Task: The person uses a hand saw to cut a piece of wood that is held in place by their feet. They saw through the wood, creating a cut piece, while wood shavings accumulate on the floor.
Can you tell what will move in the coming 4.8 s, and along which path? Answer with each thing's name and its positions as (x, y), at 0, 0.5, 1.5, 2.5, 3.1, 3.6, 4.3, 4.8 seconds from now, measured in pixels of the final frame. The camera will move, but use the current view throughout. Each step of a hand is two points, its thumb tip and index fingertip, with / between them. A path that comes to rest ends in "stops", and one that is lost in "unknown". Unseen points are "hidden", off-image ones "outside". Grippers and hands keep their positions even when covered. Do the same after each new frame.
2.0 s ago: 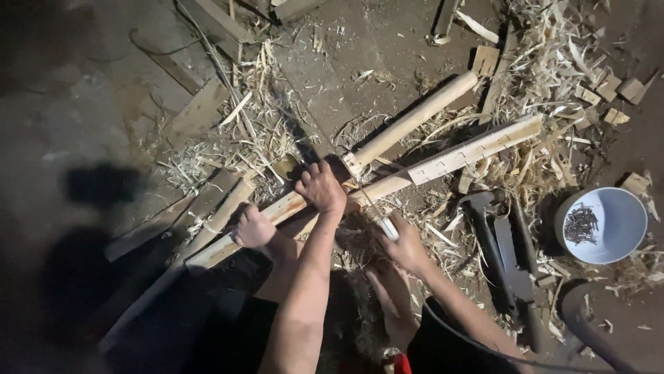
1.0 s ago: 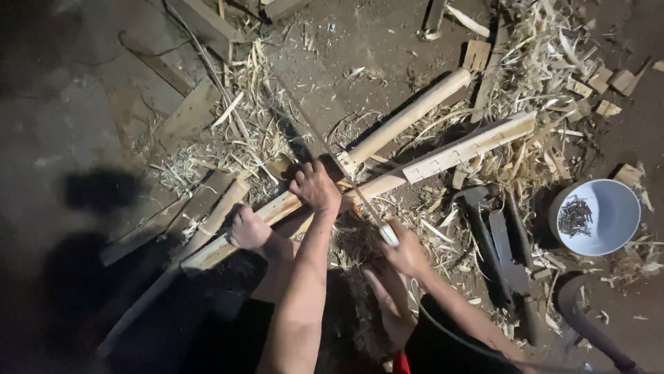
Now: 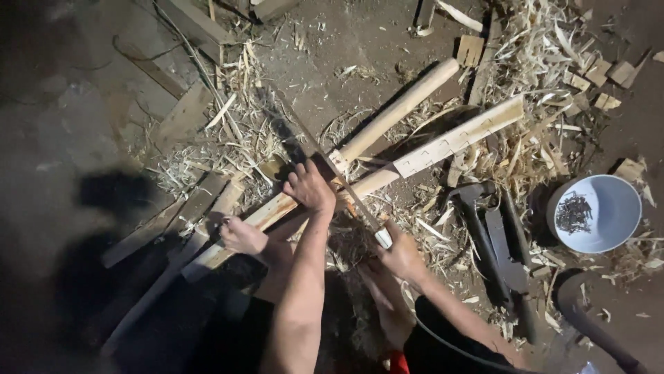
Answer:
hand saw with white handle: (330, 164) (331, 166) (335, 165) (336, 165) (322, 149) (326, 155) (345, 183) (341, 178)
left hand: (321, 180)/(313, 168) (327, 187)/(318, 176) (328, 186)/(320, 171) (327, 185)/(317, 168) (325, 184)/(318, 171) (328, 183)/(319, 170) (336, 185)/(318, 173) (329, 182)/(318, 172)
right hand: (375, 250)/(379, 229) (373, 253)/(380, 238) (374, 241)/(383, 228) (378, 249)/(383, 227) (360, 225)/(370, 212) (367, 231)/(377, 217) (392, 264)/(400, 249) (390, 264)/(395, 247)

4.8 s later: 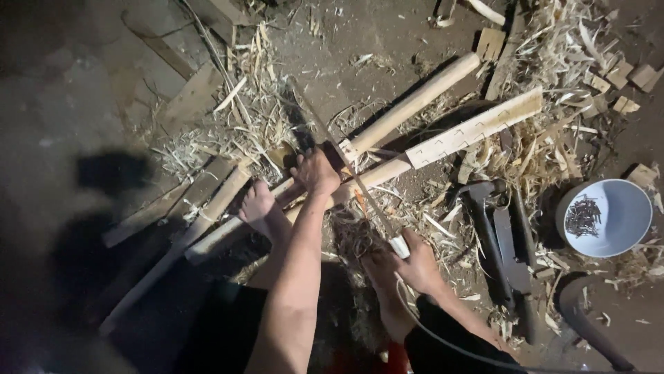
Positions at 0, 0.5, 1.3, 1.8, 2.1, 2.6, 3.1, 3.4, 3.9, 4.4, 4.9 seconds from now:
hand saw with white handle: (348, 166) (347, 165) (339, 155) (333, 144) (340, 155) (337, 154) (331, 147) (325, 134) (322, 131) (325, 133) (339, 153)
left hand: (334, 169)/(323, 158) (333, 171)/(323, 158) (326, 165)/(319, 157) (322, 160)/(314, 148) (329, 163)/(317, 150) (320, 159)/(315, 152) (323, 166)/(313, 151) (321, 163)/(315, 148) stops
right hand: (393, 256)/(399, 239) (389, 248)/(400, 236) (384, 232)/(391, 222) (375, 239)/(385, 223) (386, 250)/(393, 231) (383, 247)/(390, 229) (375, 241)/(382, 218) (365, 222)/(376, 208) (363, 213)/(373, 205) (365, 217)/(378, 210) (382, 243)/(392, 221)

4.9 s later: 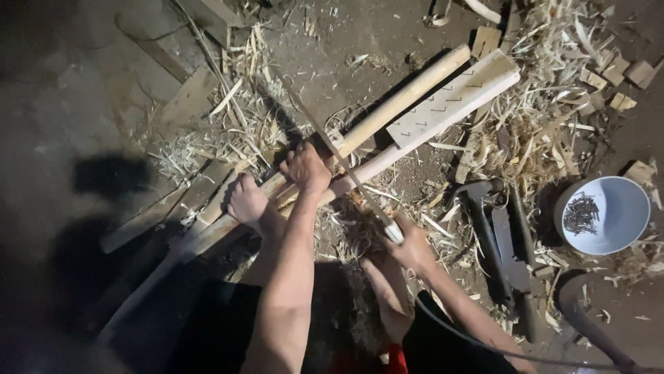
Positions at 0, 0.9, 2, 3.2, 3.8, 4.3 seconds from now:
hand saw with white handle: (336, 155) (338, 158) (340, 160) (316, 127) (324, 137) (326, 141)
right hand: (379, 244)/(390, 222) (380, 240)/(391, 223) (385, 249)/(395, 228) (364, 210)/(372, 192) (373, 227)/(379, 210) (377, 229)/(381, 211)

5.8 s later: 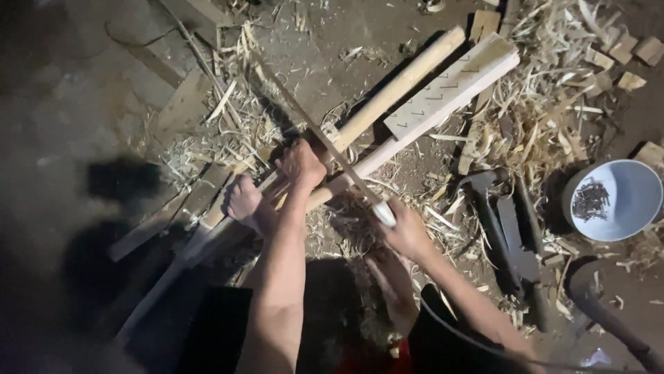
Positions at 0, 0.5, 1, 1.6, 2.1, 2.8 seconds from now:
hand saw with white handle: (323, 138) (328, 146) (333, 147) (328, 142) (326, 140) (311, 124)
right hand: (378, 226)/(384, 210) (387, 232)/(391, 208) (391, 242)/(397, 215) (381, 229)/(388, 209) (380, 230)/(387, 211) (365, 217)/(371, 198)

